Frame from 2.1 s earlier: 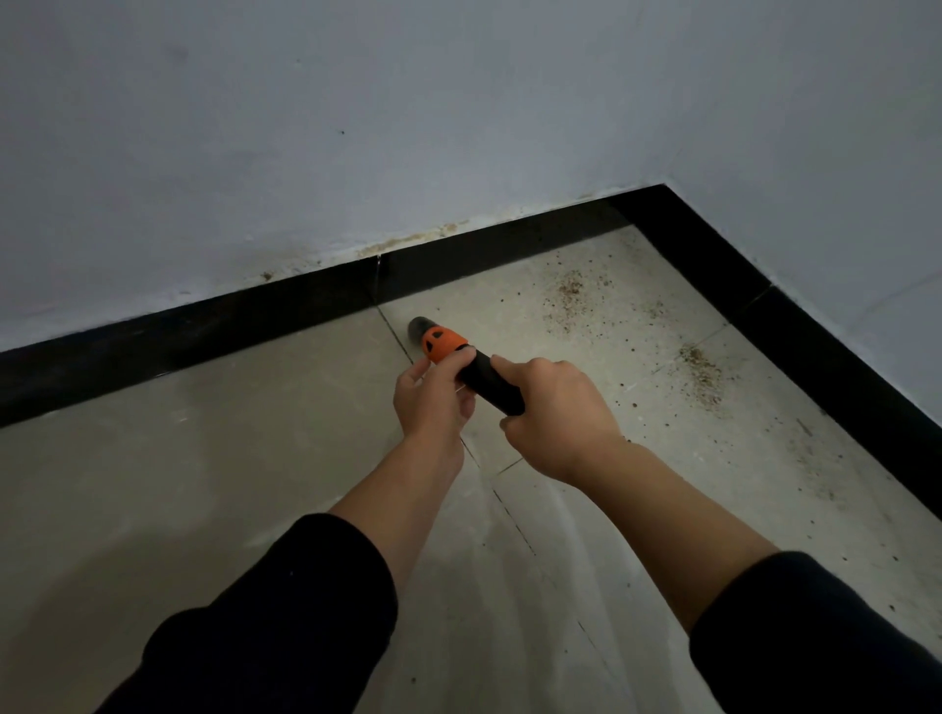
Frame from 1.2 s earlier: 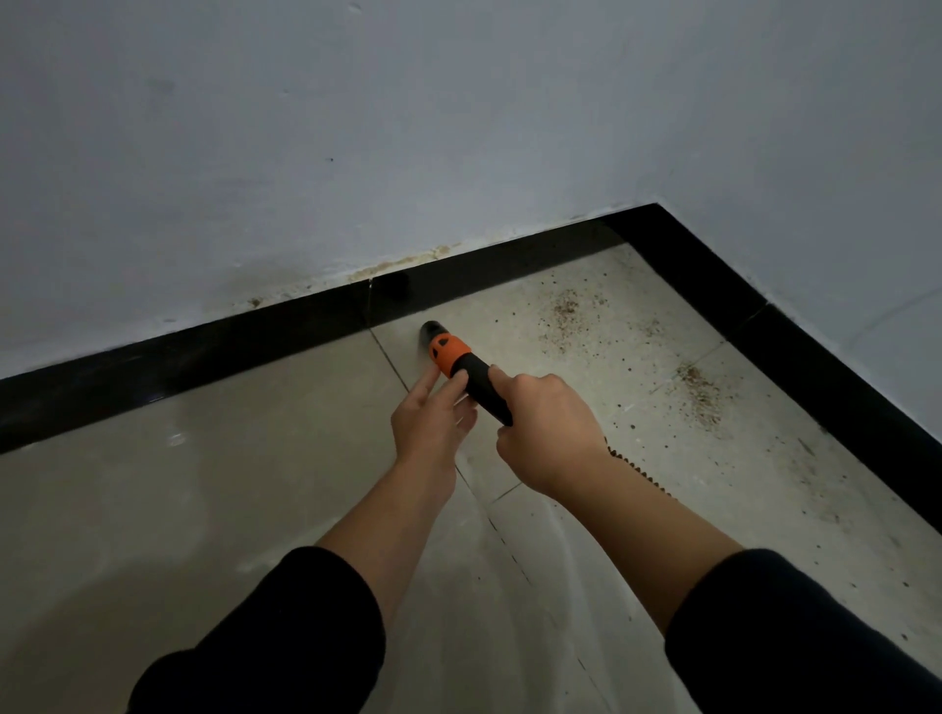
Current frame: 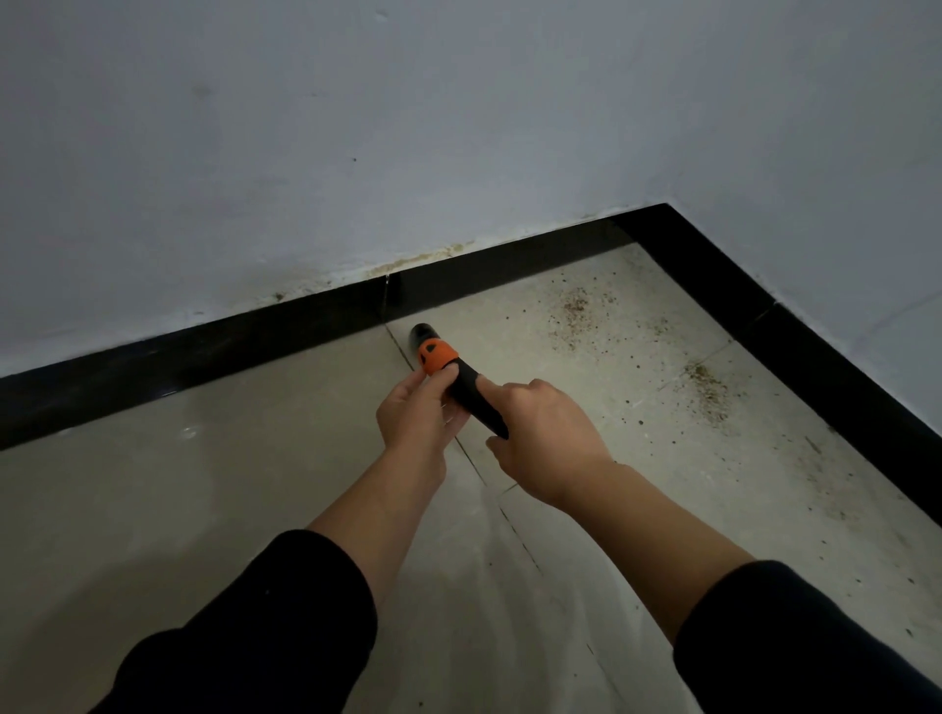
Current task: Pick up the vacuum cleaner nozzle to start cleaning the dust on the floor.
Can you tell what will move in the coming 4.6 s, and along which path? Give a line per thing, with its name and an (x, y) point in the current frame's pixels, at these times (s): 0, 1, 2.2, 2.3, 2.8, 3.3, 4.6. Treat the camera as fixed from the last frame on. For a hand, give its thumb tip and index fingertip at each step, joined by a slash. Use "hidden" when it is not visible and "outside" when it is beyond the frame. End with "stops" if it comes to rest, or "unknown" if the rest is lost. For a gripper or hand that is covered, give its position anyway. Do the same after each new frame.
vacuum hose with black and orange nozzle: (464, 383) (550, 445) (694, 431) (692, 429) (707, 446) (692, 435) (647, 382)
left hand: (458, 373)/(441, 364) (544, 433)/(536, 425) (681, 428)/(664, 427) (683, 422)/(666, 424) (694, 441)/(680, 443) (684, 428)/(670, 436) (637, 374)/(626, 373)
right hand: (492, 422)/(470, 371) (602, 499)/(570, 418) (748, 490)/(722, 430) (743, 482)/(722, 429) (764, 498)/(742, 455) (744, 484)/(723, 429) (679, 429)/(671, 373)

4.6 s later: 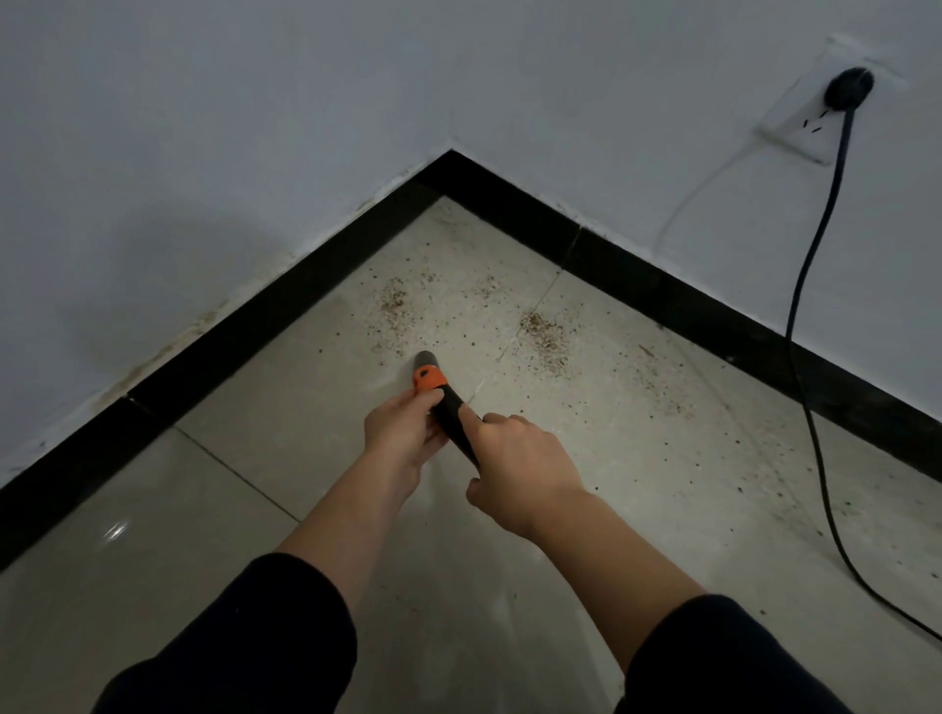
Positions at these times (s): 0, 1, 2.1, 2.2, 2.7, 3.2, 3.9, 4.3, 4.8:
vacuum hose with black and orange nozzle: (446, 406) (361, 403) (310, 399) (322, 396) (380, 394) (397, 396) (436, 396) (459, 402) (484, 407)
left hand: (440, 396)/(436, 390) (354, 390)/(347, 387) (303, 387)/(297, 389) (315, 382)/(309, 385) (373, 381)/(367, 377) (392, 385)/(389, 381) (429, 387)/(423, 380) (450, 388)/(445, 383) (476, 396)/(470, 392)
right hand: (476, 458)/(458, 398) (395, 454)/(372, 392) (343, 447)/(319, 386) (356, 444)/(331, 383) (409, 441)/(390, 381) (430, 442)/(412, 388) (466, 441)/(449, 386) (487, 448)/(471, 391) (513, 452)/(499, 400)

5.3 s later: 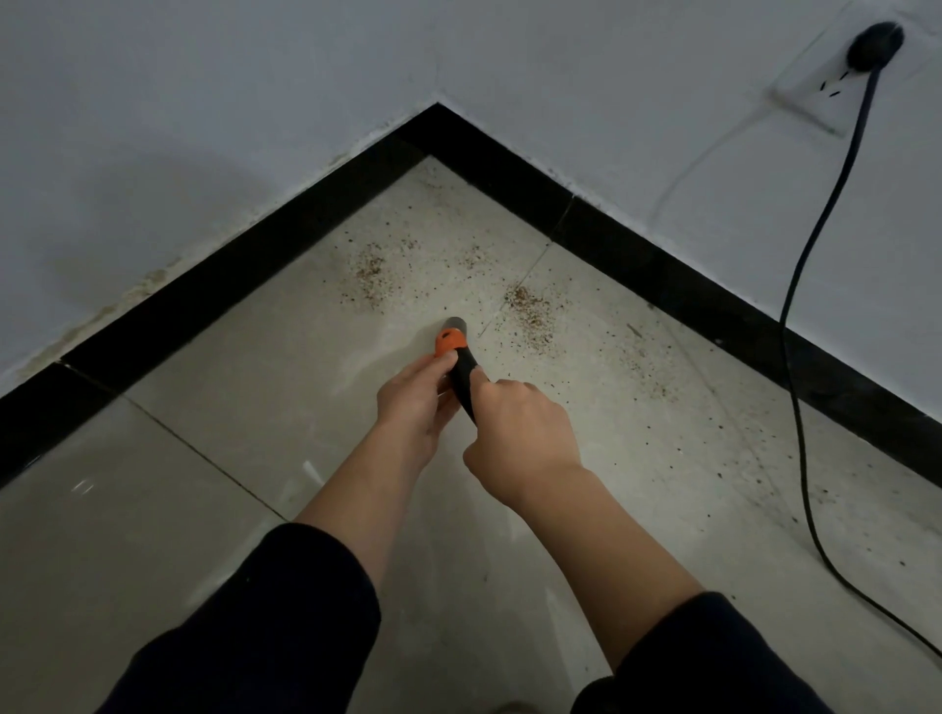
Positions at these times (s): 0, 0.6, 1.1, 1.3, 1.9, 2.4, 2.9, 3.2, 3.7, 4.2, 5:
vacuum hose with black and orange nozzle: (462, 371) (440, 357) (414, 358) (399, 356) (346, 347) (345, 332) (331, 319) (323, 310) (343, 323) (372, 335) (429, 335)
left hand: (454, 357)/(448, 355) (433, 345)/(427, 343) (410, 346)/(405, 346) (395, 343)/(388, 345) (341, 335)/(337, 337) (335, 317)/(329, 325) (323, 307)/(318, 313) (316, 297)/(308, 304) (339, 312)/(334, 317) (369, 326)/(365, 326) (426, 323)/(425, 327)
right hand: (487, 417)/(477, 362) (460, 407)/(455, 347) (432, 409)/(427, 342) (419, 408)/(412, 341) (371, 399)/(359, 332) (368, 382)/(361, 325) (354, 369)/(341, 307) (340, 362)/(331, 304) (365, 378)/(355, 319) (392, 391)/(387, 339) (444, 389)/(445, 343)

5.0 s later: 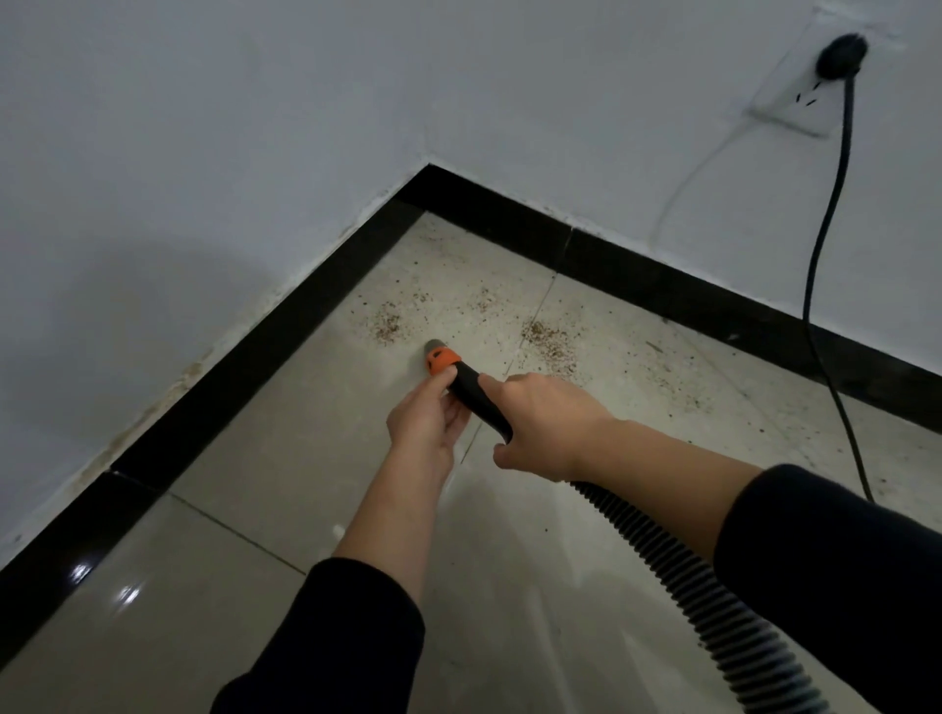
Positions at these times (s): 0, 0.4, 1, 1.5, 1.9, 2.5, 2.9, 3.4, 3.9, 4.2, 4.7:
vacuum hose with black and orange nozzle: (465, 384) (477, 375) (410, 375) (374, 367) (358, 353) (394, 357) (416, 356) (444, 359) (478, 366) (489, 373) (512, 383)
left hand: (459, 373)/(457, 377) (470, 363)/(467, 370) (405, 366)/(404, 370) (371, 359)/(370, 364) (354, 346)/(349, 353) (389, 349)/(388, 354) (412, 348)/(409, 353) (439, 349)/(434, 351) (471, 357)/(469, 361) (483, 363)/(480, 367) (504, 371)/(504, 377)
right hand: (491, 437)/(483, 390) (502, 423)/(492, 378) (434, 421)/(416, 364) (400, 413)/(380, 355) (385, 397)/(366, 346) (420, 403)/(402, 348) (445, 399)/(427, 350) (473, 400)/(454, 349) (504, 412)/(488, 360) (513, 420)/(501, 370) (535, 430)/(524, 382)

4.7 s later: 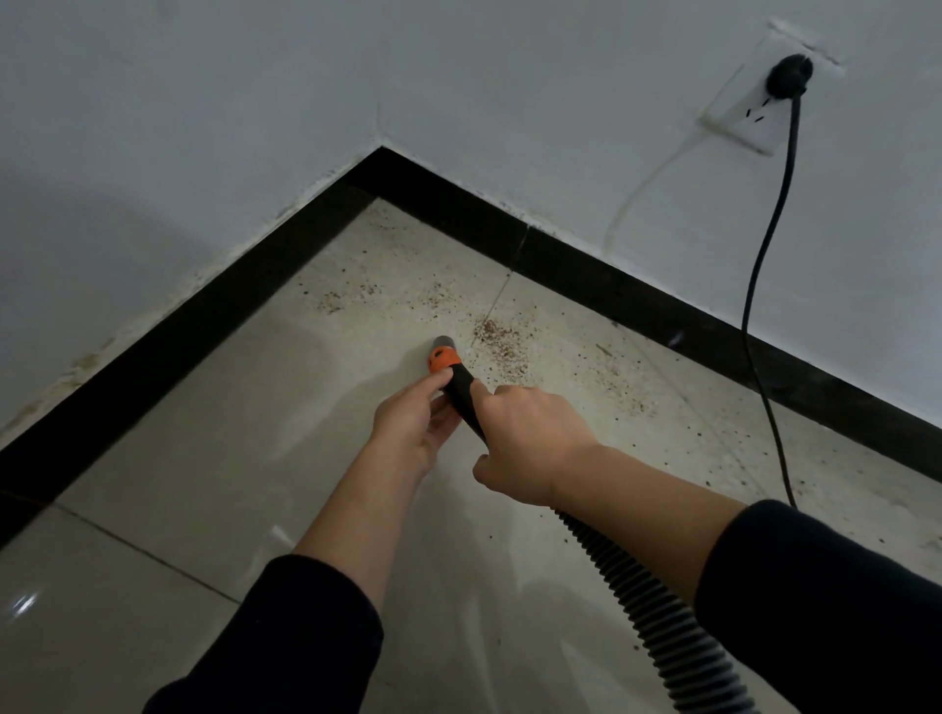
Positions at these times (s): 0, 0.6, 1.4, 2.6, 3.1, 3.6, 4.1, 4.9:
vacuum hose with black and orange nozzle: (461, 387) (430, 358) (382, 344) (316, 329) (314, 329) (340, 335) (372, 338) (418, 344)
left hand: (454, 374)/(453, 380) (422, 354)/(418, 357) (378, 333)/(376, 341) (309, 312)/(297, 322) (307, 316)/(299, 322) (333, 323)/(329, 332) (363, 329)/(359, 337) (408, 338)/(405, 342)
right hand: (482, 439)/(474, 387) (454, 407)/(444, 362) (408, 398)/(401, 356) (342, 382)/(333, 341) (334, 375)/(327, 325) (362, 380)/(355, 333) (396, 378)/(390, 336) (438, 380)/(432, 342)

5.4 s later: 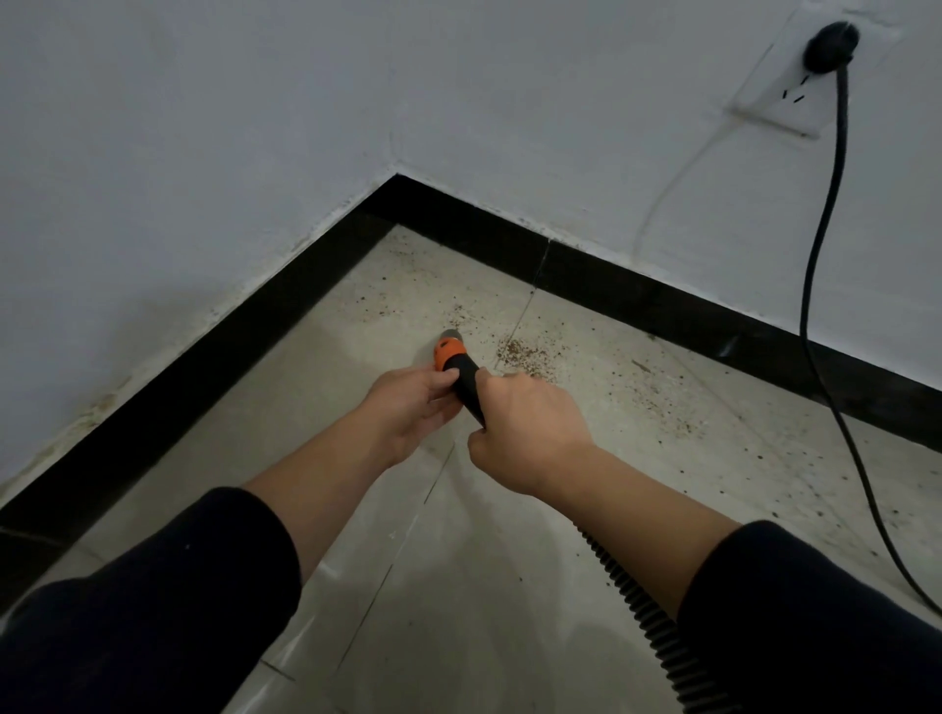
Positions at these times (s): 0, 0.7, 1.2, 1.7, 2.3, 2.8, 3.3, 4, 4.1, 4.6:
vacuum hose with black and orange nozzle: (464, 378) (448, 366) (385, 355) (350, 352) (336, 337) (340, 338) (373, 348) (411, 353) (417, 352) (460, 366)
left hand: (455, 379)/(461, 373) (438, 367)/(444, 357) (377, 354)/(376, 347) (341, 349)/(339, 341) (329, 336)/(325, 321) (335, 337)/(330, 319) (369, 349)/(367, 335) (406, 349)/(405, 339) (412, 350)/(411, 340) (454, 365)/(453, 357)
right hand: (484, 417)/(480, 391) (463, 399)/(459, 372) (400, 387)/(397, 353) (367, 381)/(363, 346) (351, 370)/(348, 332) (354, 370)/(352, 329) (387, 381)/(385, 340) (421, 395)/(421, 347) (427, 399)/(428, 341) (467, 414)/(470, 362)

